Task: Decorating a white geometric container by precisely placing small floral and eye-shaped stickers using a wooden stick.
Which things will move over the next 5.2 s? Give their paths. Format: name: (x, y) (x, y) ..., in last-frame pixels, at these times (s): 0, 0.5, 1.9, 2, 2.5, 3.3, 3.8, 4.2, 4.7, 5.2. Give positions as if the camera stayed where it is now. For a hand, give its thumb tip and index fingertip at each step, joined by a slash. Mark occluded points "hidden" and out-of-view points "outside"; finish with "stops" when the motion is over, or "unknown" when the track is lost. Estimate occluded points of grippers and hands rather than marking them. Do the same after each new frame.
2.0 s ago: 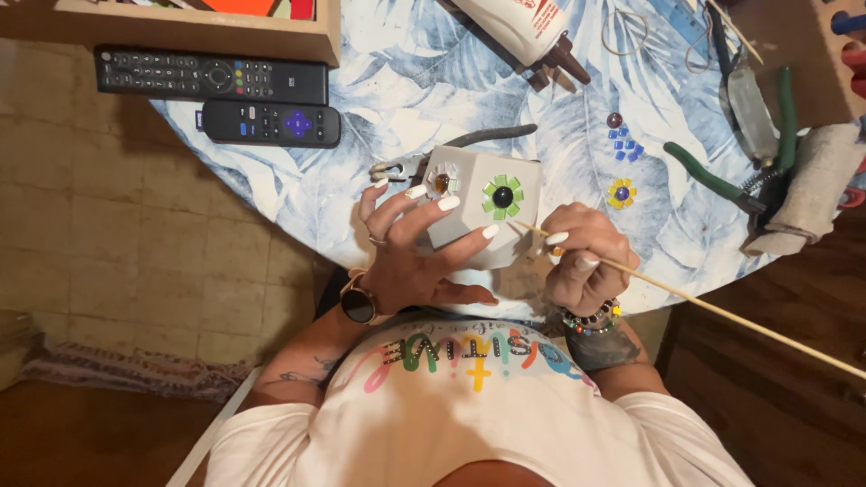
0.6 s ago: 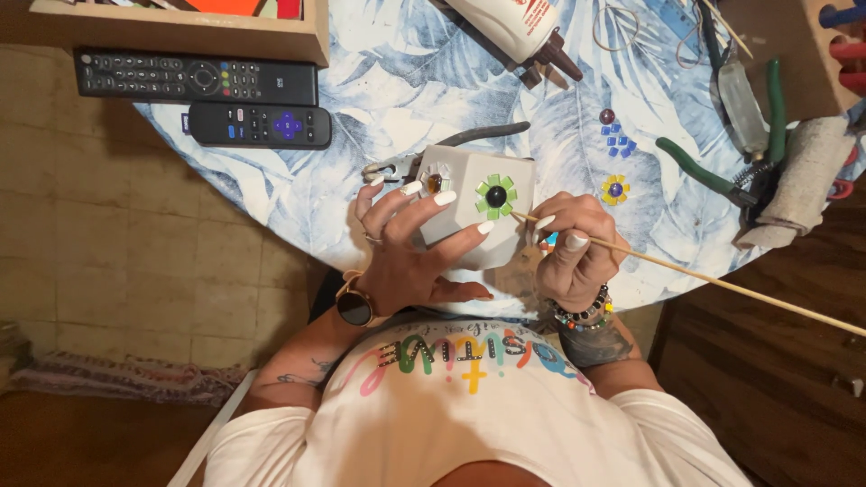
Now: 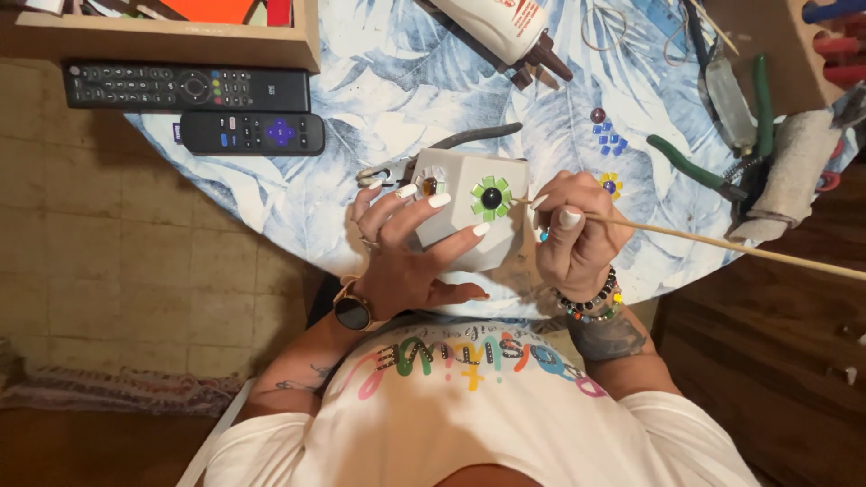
long wooden stick: (687, 235) (684, 242) (689, 218) (688, 220) (684, 208) (677, 222) (673, 220) (670, 221) (669, 209) (669, 216)
left hand: (487, 294)/(482, 234) (482, 296)/(479, 236) (481, 296)/(484, 236) (480, 297)/(483, 236) (479, 296)/(477, 241) (474, 295)/(459, 218) stops
right hand: (574, 210)/(538, 206) (567, 212)/(535, 207) (573, 190)/(535, 185) (571, 188)/(533, 184) (573, 190)/(531, 186) (552, 196)/(513, 194) (547, 194)/(509, 192) (553, 195)/(516, 190) (563, 182)/(526, 182) (557, 188)/(520, 184)

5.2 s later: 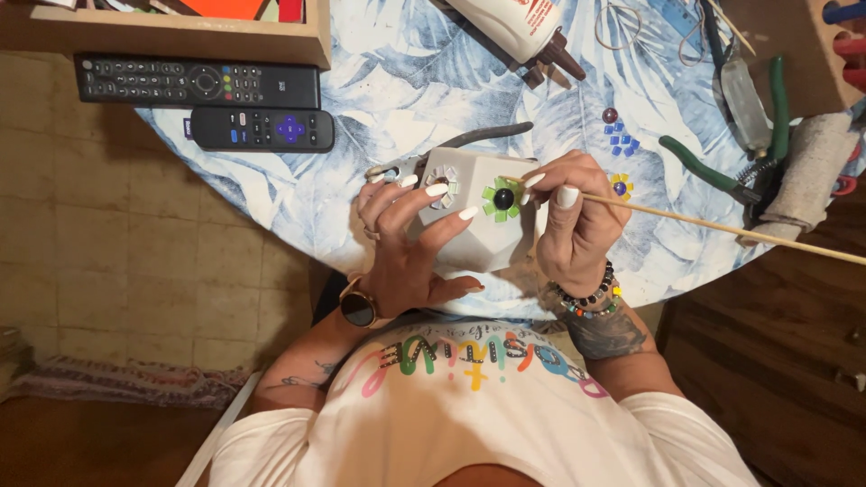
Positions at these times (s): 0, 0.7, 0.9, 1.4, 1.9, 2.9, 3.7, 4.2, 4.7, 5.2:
long wooden stick: (686, 218) (700, 216) (699, 217) (695, 217) (692, 207) (722, 204) (728, 118) (722, 147) (719, 162) (713, 168)
left hand: (480, 291)/(469, 216) (478, 287)/(469, 215) (478, 288)/(468, 213) (478, 291)/(467, 215) (480, 289)/(461, 201) (506, 287)/(449, 192) (522, 284)/(471, 197) (527, 300)/(476, 202) (522, 308)/(480, 199) (516, 304)/(479, 200)
right hand: (570, 187)/(532, 183) (599, 189)/(560, 183) (592, 188)/(551, 186) (597, 188)/(556, 183) (588, 182)/(547, 181) (651, 195)/(601, 192) (596, 147)/(551, 160) (580, 169)/(541, 179) (567, 179)/(532, 185) (559, 184)/(528, 189)

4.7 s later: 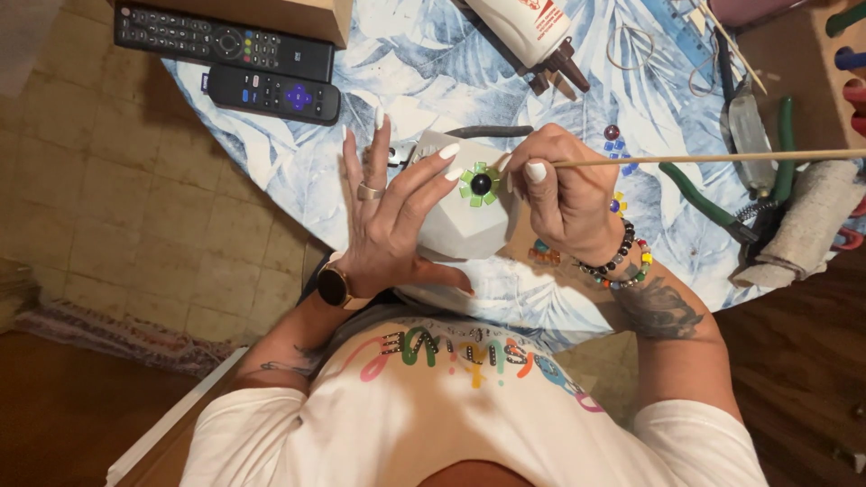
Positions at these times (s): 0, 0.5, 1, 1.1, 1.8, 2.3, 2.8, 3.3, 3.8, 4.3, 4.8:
long wooden stick: (683, 160) (676, 163) (672, 165) (670, 163) (675, 150) (676, 153) (679, 179) (683, 181) (677, 200) (672, 199) (658, 254)
left hand: (484, 293)/(456, 175) (479, 288)/(455, 177) (471, 281)/(448, 175) (467, 280)/(449, 175) (466, 279)/(450, 178) (469, 280)/(452, 181) (470, 275)/(454, 184) stops
right hand: (536, 161)/(506, 167) (526, 163)/(501, 169) (534, 160)/(508, 167) (535, 160)/(509, 167) (542, 157)/(517, 161) (554, 159)/(527, 169) (546, 174)/(521, 176) (565, 180)/(538, 187) (547, 188)/(523, 191) (549, 186)/(525, 190) (545, 219)/(524, 210)

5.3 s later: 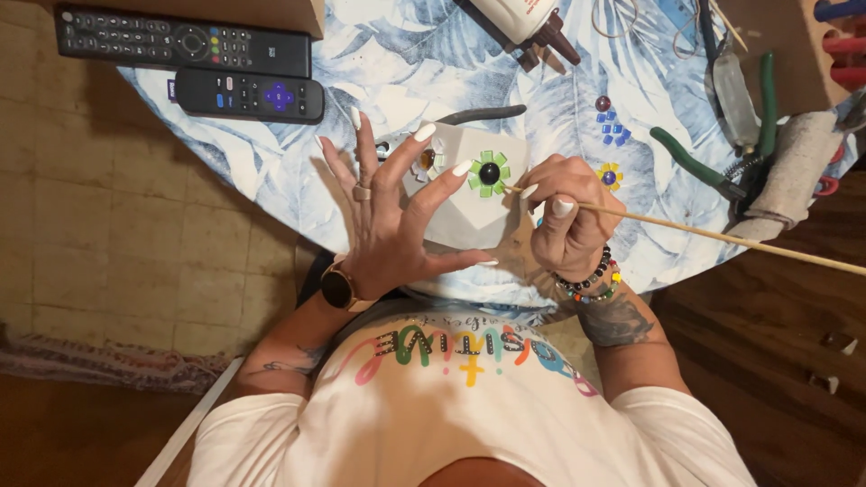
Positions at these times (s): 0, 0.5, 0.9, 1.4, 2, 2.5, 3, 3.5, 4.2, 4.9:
white geometric container with mosaic flowers: (471, 187) (473, 179) (471, 184) (472, 206) (484, 207) (482, 207) (480, 205) (480, 205) (480, 205) (469, 191)
long wooden stick: (685, 227) (688, 230) (674, 202) (682, 217) (691, 218) (688, 217) (675, 277) (673, 285) (683, 222) (669, 263)
left hand: (493, 257)/(458, 176) (485, 247)/(457, 129) (480, 255)/(442, 153) (475, 264)/(439, 178) (483, 276)/(454, 179) (483, 275)/(452, 179) (484, 267)/(452, 175) (480, 269)/(449, 176) (483, 268)/(451, 179) (487, 252)/(437, 137)
right hand: (564, 196)/(538, 194) (578, 210)/(545, 204) (577, 205)/(543, 206) (572, 221)/(541, 224) (581, 221)/(547, 223) (578, 220)/(545, 220) (560, 249)/(530, 243) (553, 249)/(525, 237) (590, 218)/(557, 219) (563, 227)/(533, 220)

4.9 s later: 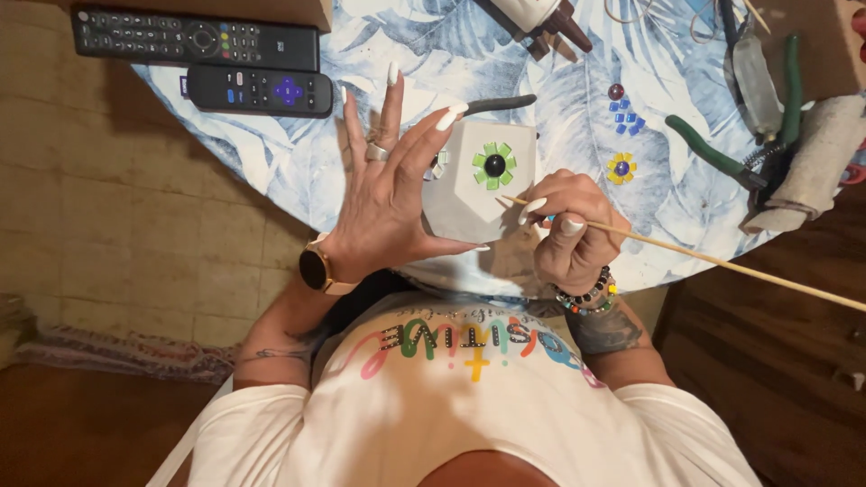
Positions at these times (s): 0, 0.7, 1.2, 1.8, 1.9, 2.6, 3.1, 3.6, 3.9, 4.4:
long wooden stick: (683, 252) (655, 246) (654, 253) (689, 191) (695, 189) (734, 191) (701, 226) (734, 272) (720, 285) (687, 201)
left hand: (497, 242)/(445, 125) (482, 252)/(431, 126) (483, 249)/(431, 123) (490, 246)/(443, 153) (494, 241)/(452, 175) (497, 242)/(447, 176) (405, 261)/(350, 235) (424, 295)/(400, 271) (441, 300)/(425, 275) (470, 253)/(445, 221)
right hand: (573, 215)/(543, 209) (533, 206)/(513, 199) (525, 203)/(510, 193) (592, 180)/(559, 180) (594, 181)/(561, 178) (651, 190)/(609, 189) (653, 207)/(617, 200) (696, 264)/(658, 252) (660, 263)/(635, 247) (609, 184)/(568, 174)

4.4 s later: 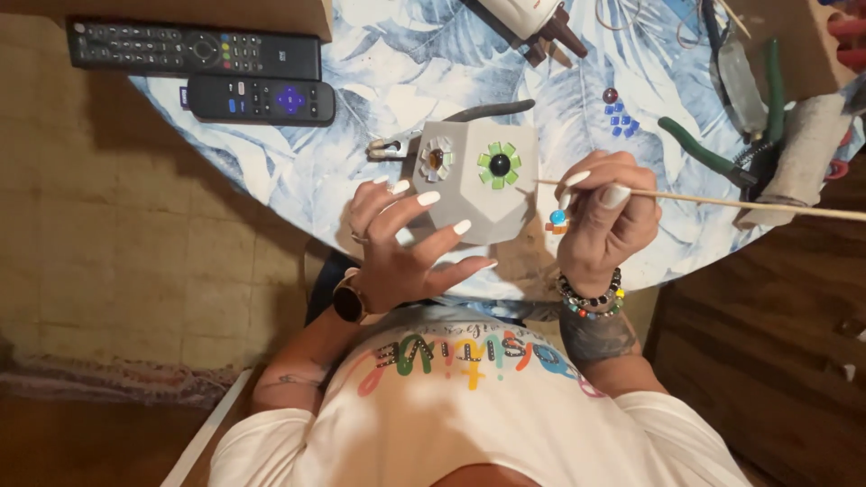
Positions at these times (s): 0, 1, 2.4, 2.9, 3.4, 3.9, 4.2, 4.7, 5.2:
long wooden stick: (700, 199) (660, 232) (659, 196) (655, 200) (677, 193) (677, 195) (677, 194) (678, 195) (711, 209)
left hand: (484, 259)/(460, 227) (484, 236)/(438, 191) (480, 238)/(435, 197) (481, 239)/(428, 197) (482, 238)/(434, 195) (482, 237)/(434, 193) stops
right hand: (623, 185)/(579, 177) (546, 195)/(520, 188) (552, 152)/(520, 144) (552, 158)/(519, 149) (589, 158)/(552, 153) (584, 159)/(548, 154) (584, 157)/(547, 152) (585, 158)/(549, 154) (625, 181)/(580, 174)

